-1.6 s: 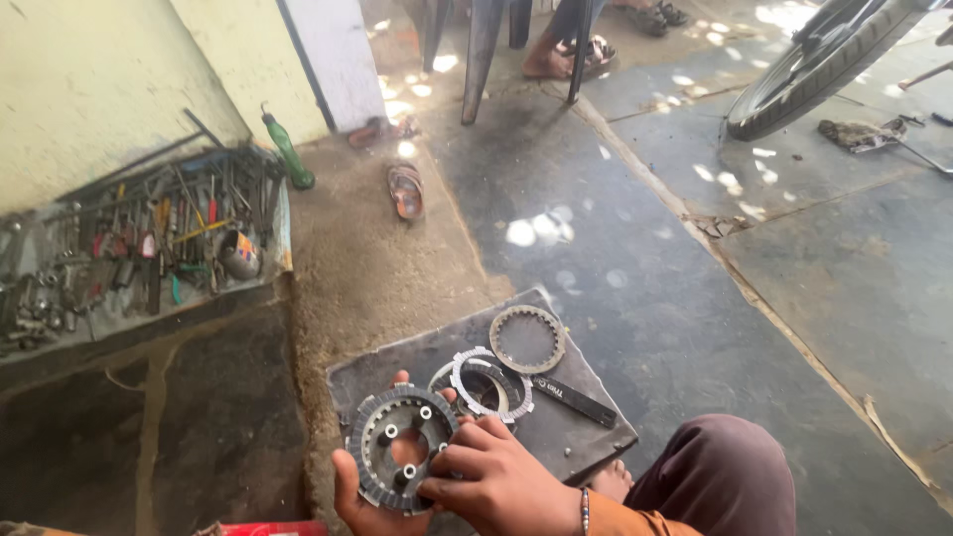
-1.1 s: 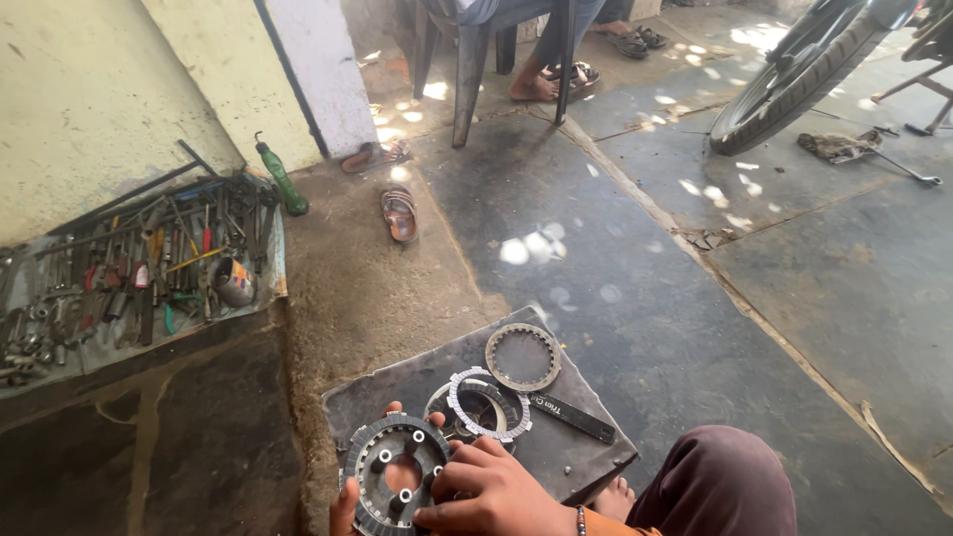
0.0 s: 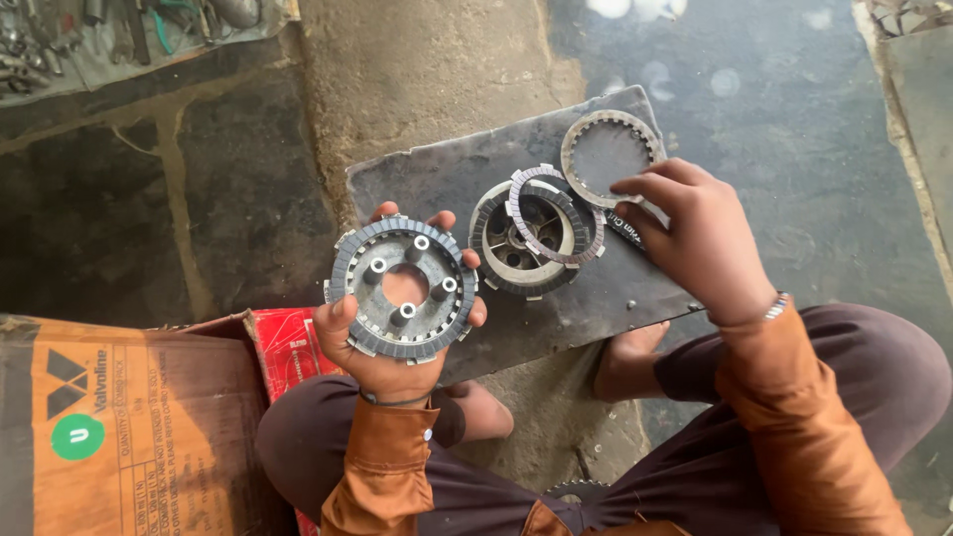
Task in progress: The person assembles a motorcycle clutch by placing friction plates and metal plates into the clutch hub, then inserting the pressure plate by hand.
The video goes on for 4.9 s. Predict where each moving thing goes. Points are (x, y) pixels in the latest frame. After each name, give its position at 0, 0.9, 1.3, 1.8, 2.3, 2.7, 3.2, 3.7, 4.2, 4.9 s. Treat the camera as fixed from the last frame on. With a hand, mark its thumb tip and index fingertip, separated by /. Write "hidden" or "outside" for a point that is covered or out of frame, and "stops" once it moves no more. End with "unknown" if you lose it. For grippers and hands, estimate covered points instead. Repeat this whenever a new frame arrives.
clutch hub with four posts: (404, 287) (405, 283) (416, 289) (442, 301) (442, 288) (438, 292) (438, 291) (411, 282) (430, 282) (429, 274)
light brownish friction plate: (555, 216) (556, 205) (620, 212) (330, 421) (362, 365) (434, 329) (444, 322) (405, 295) (433, 293) (439, 286)
steel plate with inner teeth: (612, 158) (612, 158) (612, 158) (612, 158) (612, 158) (612, 158) (612, 158) (612, 158) (607, 162) (579, 160)
left hand: (339, 301)/(391, 214) (347, 283)/(399, 203) (373, 274)/(410, 213) (361, 284)/(429, 216) (358, 289)/(438, 207) (362, 281)/(432, 215) (394, 284)/(428, 216) (374, 292)/(392, 209) (391, 281)/(415, 208) (395, 264)/(417, 205)
right hand: (621, 211)/(618, 191) (554, 255)/(543, 232) (559, 282)/(555, 248) (502, 354)/(480, 329) (496, 363)/(457, 348) (492, 361)/(449, 345) (484, 361)/(456, 347) (627, 183)/(627, 148) (592, 208)/(595, 197) (554, 222)/(558, 205)

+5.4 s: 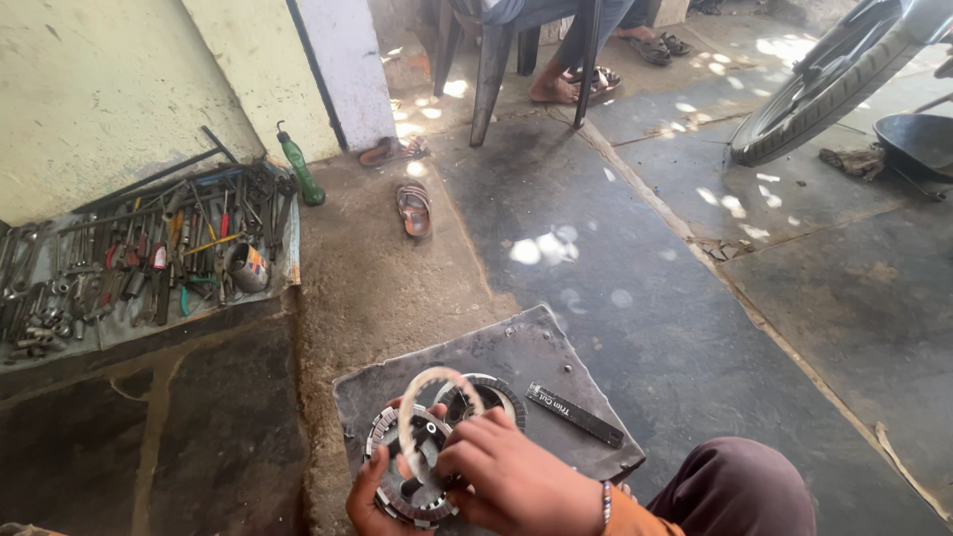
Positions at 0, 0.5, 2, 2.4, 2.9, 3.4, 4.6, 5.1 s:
clutch hub with four posts: (412, 465) (420, 466) (399, 474) (396, 462) (400, 468) (405, 464) (404, 465) (387, 465)
steel plate with inner teeth: (441, 424) (423, 456) (400, 472) (396, 461) (400, 467) (405, 463) (404, 465) (386, 465)
left hand: (376, 448)/(402, 412) (359, 449)/(426, 414) (355, 469)/(385, 410) (361, 464)/(388, 403) (352, 454)/(390, 408) (359, 452)/(393, 411) (380, 463)/(395, 406) (520, 331)/(522, 314)
right hand: (454, 505)/(444, 479) (444, 522)/(431, 497) outside/(406, 522) (440, 508)/(429, 499) (438, 513)/(434, 505) (441, 522)/(418, 516) (447, 524)/(420, 517) unknown

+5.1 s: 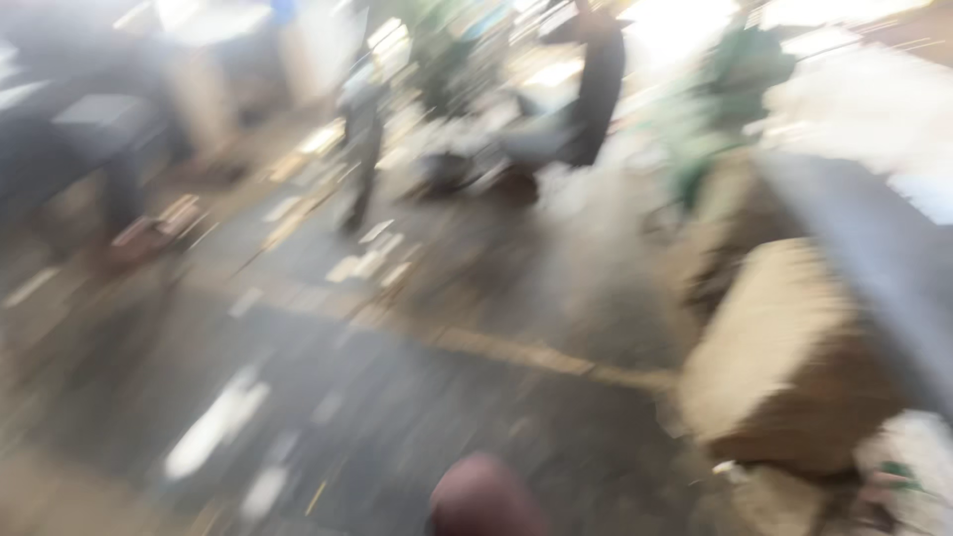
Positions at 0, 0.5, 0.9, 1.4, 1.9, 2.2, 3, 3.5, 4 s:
left hand: (273, 487)/(276, 461) (245, 465)/(253, 443) outside outside outside outside outside outside outside

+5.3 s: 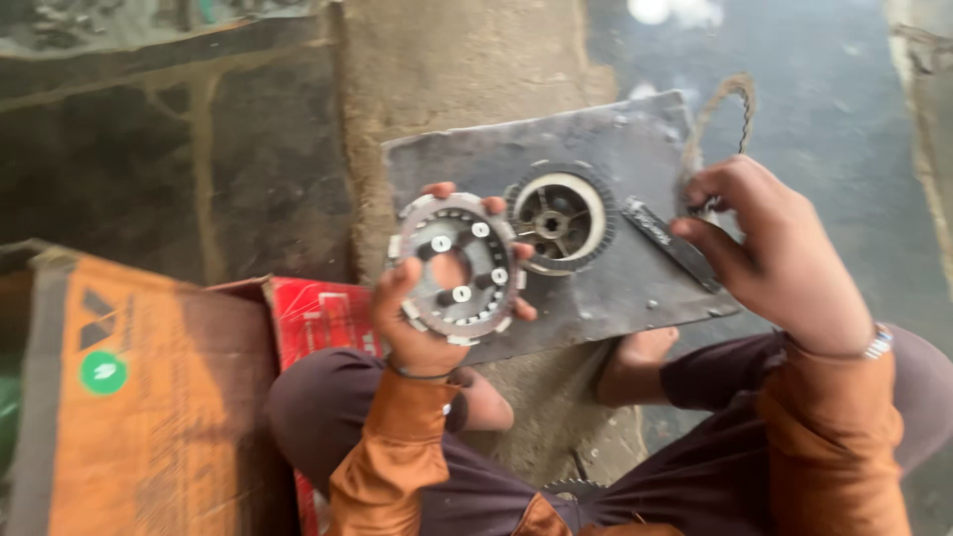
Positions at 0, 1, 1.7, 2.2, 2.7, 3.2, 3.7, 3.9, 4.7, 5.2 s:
clutch hub with four posts: (454, 268) (461, 268) (461, 272) (467, 298) (463, 266) (466, 266) (468, 264) (463, 263) (447, 271) (439, 271)
light brownish friction plate: (454, 268) (461, 268) (461, 272) (467, 298) (463, 266) (466, 266) hidden hidden hidden hidden
steel plate with inner teeth: (719, 141) (674, 192) (681, 195) stops
dark grey friction plate: (560, 217) (560, 217) (560, 217) (575, 239) (567, 211) (533, 203) (480, 259) (470, 261) (453, 271) (443, 269)
left hand: (405, 263)/(447, 195) (411, 264)/(452, 194) (425, 264)/(463, 202) (416, 303)/(454, 226) (412, 261)/(451, 191) (422, 253)/(457, 189) (399, 250)/(460, 190) (378, 254)/(454, 187) (405, 270)/(434, 192) (396, 279)/(426, 192)
right hand: (676, 231)/(694, 197) (660, 242)/(666, 225) (583, 283)/(571, 248) (611, 289)/(589, 278) (577, 275)/(570, 254) (554, 295)/(549, 270) (508, 339)/(491, 316) (507, 338)/(480, 314) (559, 296)/(545, 261) (687, 209)/(693, 182)

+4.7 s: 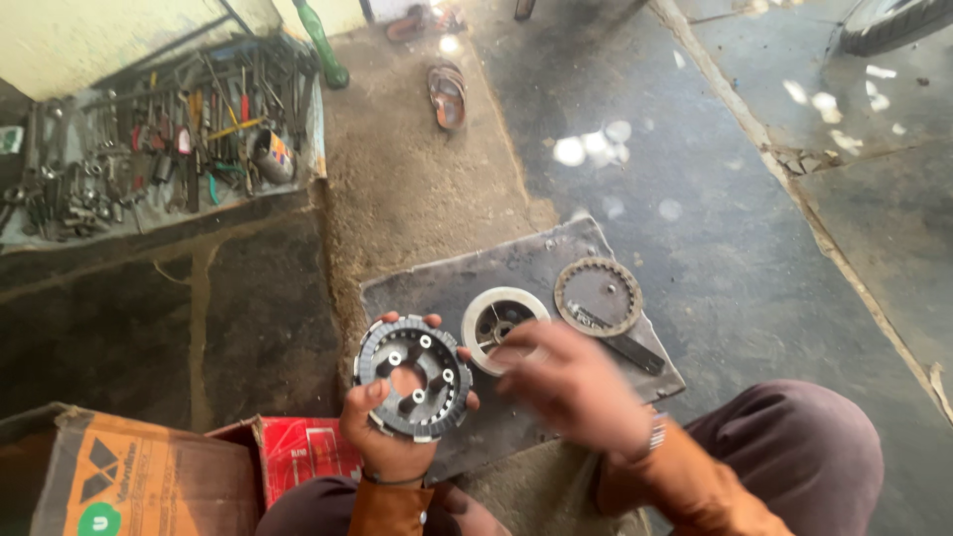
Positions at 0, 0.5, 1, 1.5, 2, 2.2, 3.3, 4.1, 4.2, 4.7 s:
steel plate with inner teeth: (597, 296) (597, 296) (592, 285) (607, 296) (571, 278) (501, 318) (404, 384) (417, 381) stops
black hacksaw blade piece: (615, 338) (615, 338) (615, 338) (615, 338) (615, 338) (615, 338) (615, 338) (583, 327) (578, 325) (491, 386)
right hand: (511, 387)/(493, 359) (611, 297)/(610, 275) (598, 321)/(594, 313) (592, 325)/(592, 301) (569, 335)/(560, 309) (534, 371)/(518, 344) (571, 329)/(571, 296) (578, 332)/(574, 302) (571, 332)/(564, 298) (510, 401)/(478, 350)

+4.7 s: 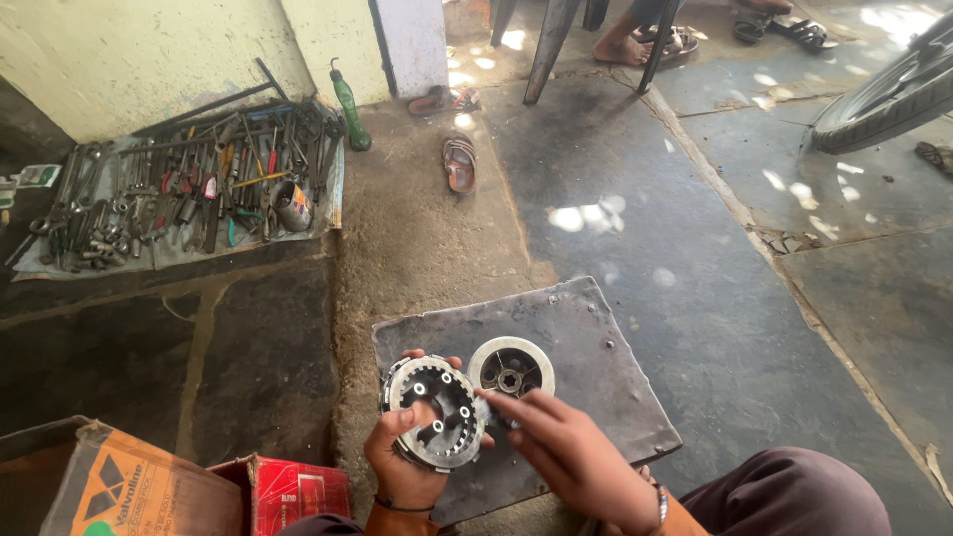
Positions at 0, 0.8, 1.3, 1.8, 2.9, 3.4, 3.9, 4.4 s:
black hacksaw blade piece: (503, 415) (492, 444) (469, 462) (465, 455) (500, 398) (588, 361) (606, 364) (606, 364)
right hand: (514, 443)/(487, 392) (505, 464)/(474, 433) (497, 473)/(458, 453) (499, 476)/(456, 455) (534, 436)/(493, 403) (590, 385)/(586, 356) (511, 421)/(520, 348) (492, 430)/(486, 355)

